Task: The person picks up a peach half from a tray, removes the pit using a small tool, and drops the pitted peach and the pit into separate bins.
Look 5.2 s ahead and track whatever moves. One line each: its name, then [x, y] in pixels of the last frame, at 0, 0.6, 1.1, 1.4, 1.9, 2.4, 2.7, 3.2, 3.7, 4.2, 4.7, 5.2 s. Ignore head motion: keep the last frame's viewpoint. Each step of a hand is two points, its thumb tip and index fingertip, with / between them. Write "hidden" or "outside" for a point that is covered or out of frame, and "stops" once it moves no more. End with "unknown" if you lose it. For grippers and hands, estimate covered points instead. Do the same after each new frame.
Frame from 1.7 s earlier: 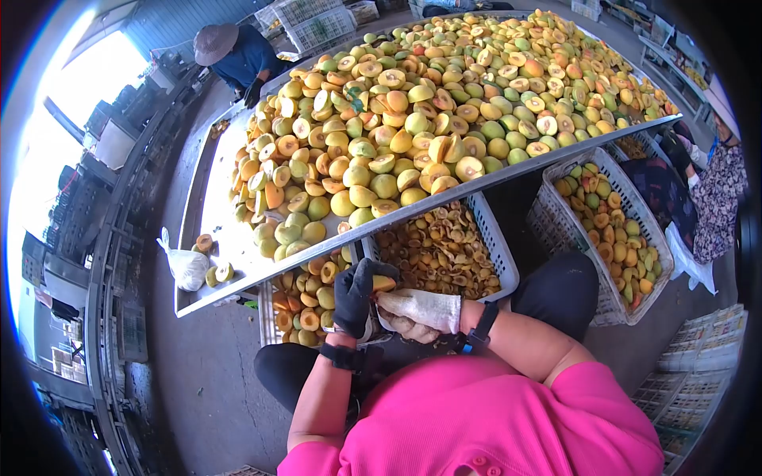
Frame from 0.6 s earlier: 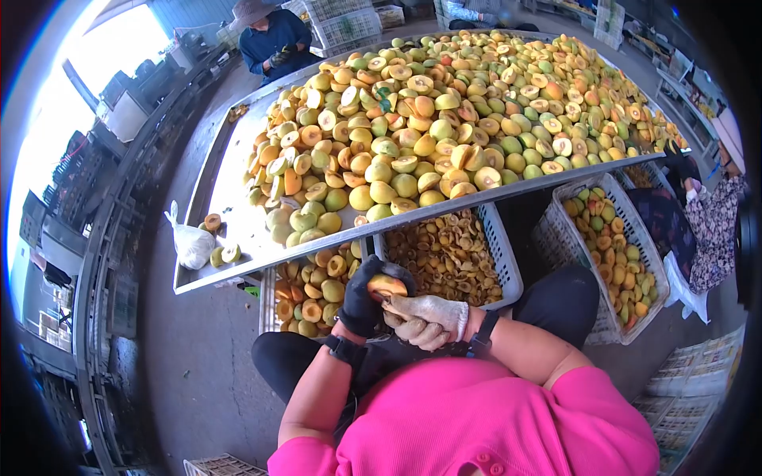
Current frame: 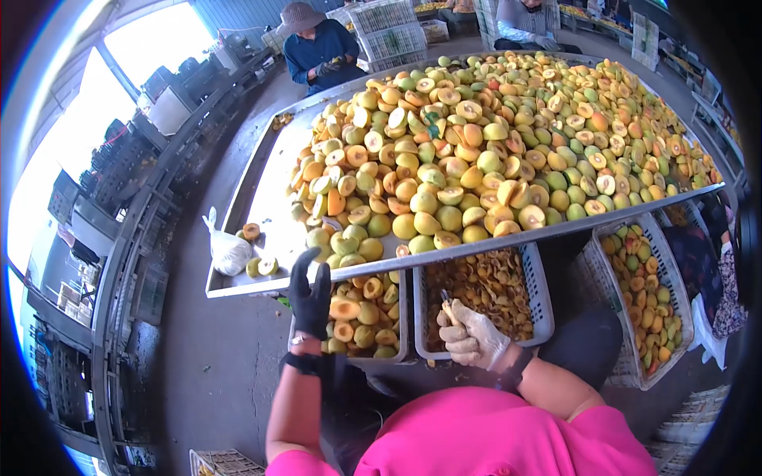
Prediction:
small pitting tool: [449, 309] [437, 300] [422, 299] [414, 288] [407, 295] [420, 298] [419, 301] [416, 312] [405, 302] [396, 323] [398, 342] [404, 346]
large orange peach half: hidden hidden [342, 212] [354, 250] [391, 289] [402, 297] [400, 294] [401, 302] [390, 292] [385, 303] [400, 318] [412, 314]
left hand: [325, 268]/[322, 253] [343, 202]/[347, 192] [329, 202]/[336, 202] [331, 244]/[347, 230] [397, 288]/[388, 267] [412, 297]/[402, 276] [405, 294]/[402, 274] [410, 302]/[400, 277] [396, 298]/[381, 278] [380, 300]/[360, 284] [377, 290]/[406, 300] [404, 296]/[410, 288]
right hand: [457, 302]/[447, 322] [445, 295]/[437, 315] [428, 299]/[423, 320] [411, 310]/[408, 309] [406, 317]/[406, 303] [415, 317]/[418, 304] [419, 319]/[427, 306] [414, 327]/[428, 316] [400, 323]/[406, 311] [393, 330]/[397, 347] [404, 338]/[407, 361] [408, 340]/[410, 365]

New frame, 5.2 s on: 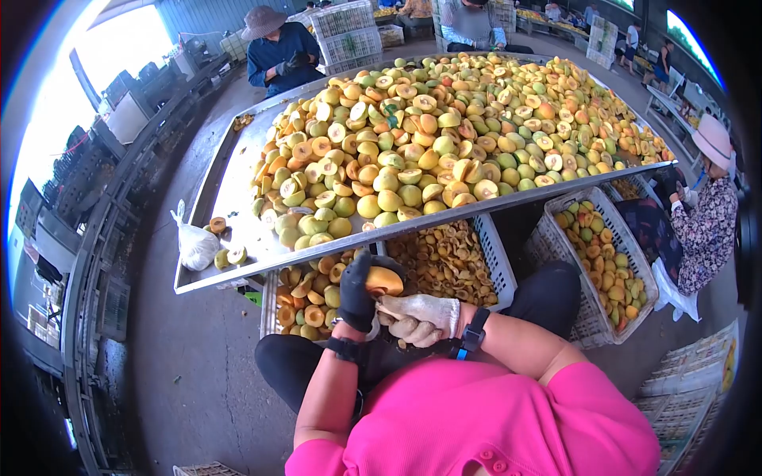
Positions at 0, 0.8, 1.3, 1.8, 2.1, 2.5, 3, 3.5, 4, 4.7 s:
small pitting tool: [382, 303] [425, 239] [433, 280] [438, 284] [446, 280] [442, 277] [437, 283] [433, 284] [418, 273] [395, 255]
yellow-green peach half: hidden hidden hidden [411, 125] [375, 162] hidden hidden hidden hidden hidden
orange peach half: hidden hidden hidden hidden hidden hidden hidden hidden [361, 196] [382, 250]
left hand: [375, 264]/[379, 258] [306, 207]/[305, 197] [441, 131]/[441, 110] [425, 158]/[426, 142] [381, 167]/[381, 153] [416, 128]/[413, 118] [427, 151]/[421, 132] [415, 152]/[411, 138] [343, 189]/[354, 180] [394, 251]/[377, 229]
right hand: [386, 297]/[390, 322] [431, 248]/[434, 266] [439, 287]/[440, 289] [443, 290]/[444, 289] [450, 286]/[453, 283] [448, 281]/[449, 284] [450, 291]/[444, 290] [436, 290]/[437, 292] [432, 287]/[429, 283] [398, 271]/[399, 266]

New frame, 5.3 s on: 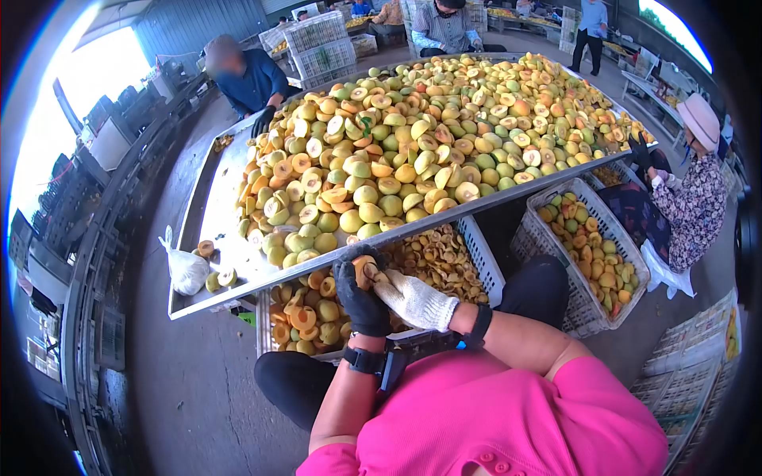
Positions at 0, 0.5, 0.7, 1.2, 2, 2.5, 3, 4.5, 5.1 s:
small pitting tool: [377, 276] [376, 283] [375, 280] [375, 286] [379, 292] [381, 295] [402, 276] [391, 269] [395, 289]
orange peach half: [364, 271] [363, 276] [362, 274] [363, 276] [377, 289] [344, 290] hidden hidden hidden
small orange peach half: hidden hidden hidden hidden hidden hidden hidden [381, 259] [387, 273]
peach pit: hidden hidden hidden hidden hidden [376, 288] [399, 267] hidden hidden
left hand: [366, 264]/[364, 253] [355, 262]/[355, 256] [349, 264]/[355, 256] [348, 267]/[362, 260] [357, 263]/[381, 278] [314, 271]/[333, 272] [318, 204]/[305, 203] [371, 250]/[382, 240] [364, 247]/[392, 253]
right hand: [378, 298]/[378, 287] [379, 302]/[373, 292] [379, 299]/[373, 291] [377, 301]/[374, 294] [378, 301]/[388, 325] [396, 286]/[385, 303] [403, 271]/[406, 293] [389, 283]/[394, 278] [402, 279]/[402, 308]

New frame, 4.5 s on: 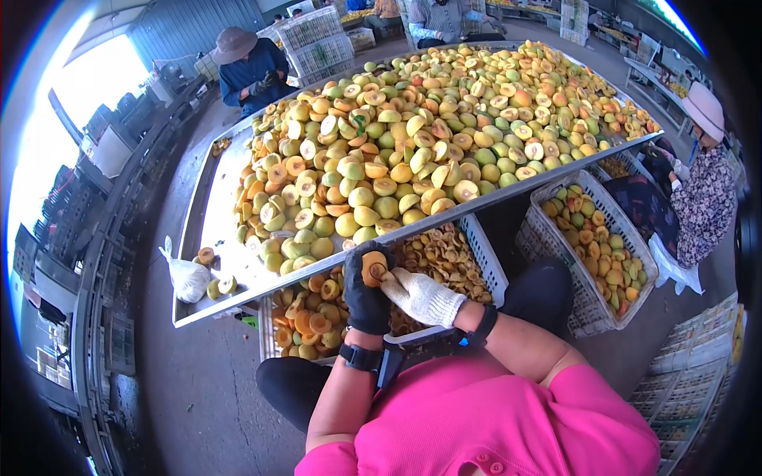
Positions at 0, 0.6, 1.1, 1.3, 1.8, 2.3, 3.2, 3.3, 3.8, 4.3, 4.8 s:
small pitting tool: [386, 276] [387, 299] [413, 275] [401, 277] [392, 271] [377, 267] [372, 287] [372, 288] [371, 291] [370, 295] [371, 299]
small orange peach half: [374, 268] [381, 282] [313, 294] hidden hidden hidden hidden hidden hidden hidden hidden
yellow-green peach half: hidden hidden hidden hidden hidden [337, 256] [359, 280] [359, 281] [358, 285] [359, 289] [360, 291]
left hand: [363, 259]/[374, 248] [355, 256]/[385, 261] [288, 258]/[297, 253] [293, 230]/[286, 222] [312, 227]/[296, 215] [349, 248]/[334, 235] [351, 268]/[352, 260] [350, 267]/[354, 260] [343, 278]/[357, 268] [349, 278]/[351, 263] [333, 276]/[360, 269]
right hand: [383, 291]/[389, 285] [395, 290]/[395, 319] [419, 266]/[410, 288] [408, 270]/[404, 292] [400, 271]/[399, 294] [376, 285]/[378, 285] [375, 301]/[370, 295] [374, 303]/[371, 296] [375, 310]/[370, 301] [371, 309]/[369, 305] [370, 307]/[374, 320]

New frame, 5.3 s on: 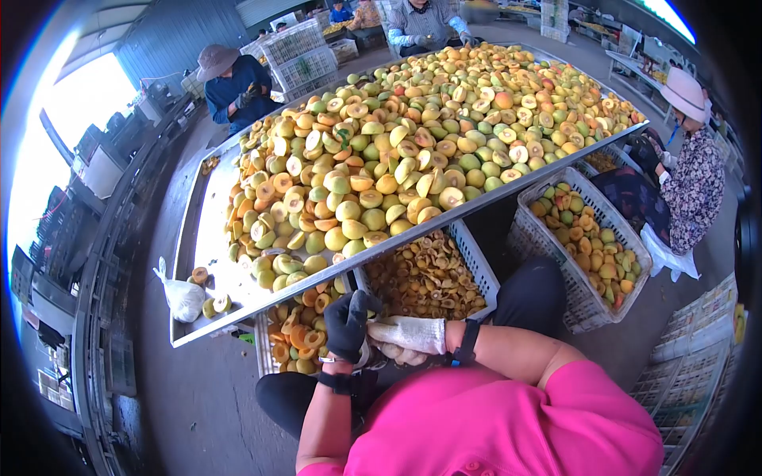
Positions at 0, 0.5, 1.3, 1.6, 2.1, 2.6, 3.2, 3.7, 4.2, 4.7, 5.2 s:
small pitting tool: [365, 318] [368, 326] [387, 296] [384, 288] [388, 279] [398, 274] [393, 269] [385, 278] [382, 290] [380, 291] hidden
small orange peach half: hidden hidden hidden hidden hidden [329, 209] [359, 266] [375, 273] [372, 280] [372, 281] [376, 288]
peach pit: hidden hidden [384, 290] [382, 283] [386, 273] [395, 266] hidden hidden hidden hidden hidden
left hand: [355, 292]/[374, 306] [346, 292]/[372, 303] [288, 282]/[283, 274] [344, 205]/[327, 189] [366, 182]/[349, 174] [332, 215]/[322, 199] [350, 263]/[350, 247] [383, 273]/[370, 254] [360, 266]/[375, 263] [363, 273]/[371, 267] [350, 266]/[377, 274]
right hand: [367, 326]/[386, 346] [372, 325]/[385, 347] [387, 297]/[394, 317] [387, 293]/[391, 311] [390, 287]/[391, 302] [397, 275]/[397, 294] [396, 274]/[392, 291] [386, 288]/[388, 290] [382, 295]/[381, 309] [382, 294]/[386, 319] [384, 298]/[399, 323]

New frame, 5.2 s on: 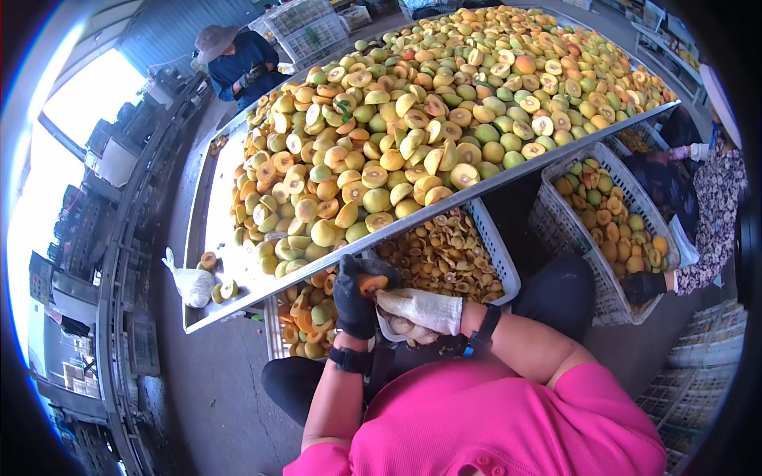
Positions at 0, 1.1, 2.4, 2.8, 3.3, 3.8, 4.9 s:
small pitting tool: hidden [394, 284] [387, 263] [382, 273] [388, 287] [369, 301] [371, 313]
orange peach half: hidden hidden [363, 255] [368, 267] [370, 287] [359, 288] hidden
left hand: [344, 259]/[374, 267] [316, 247]/[313, 235] [361, 251]/[356, 232] [375, 259]/[369, 244] [371, 276]/[373, 265] [335, 268]/[360, 267] [280, 251]/[274, 254]
right hand: [381, 297]/[397, 323] [396, 281]/[397, 305] [386, 279]/[390, 276] [381, 287]/[391, 281] [379, 303]/[389, 295] [366, 307]/[377, 324] [377, 298]/[376, 328]

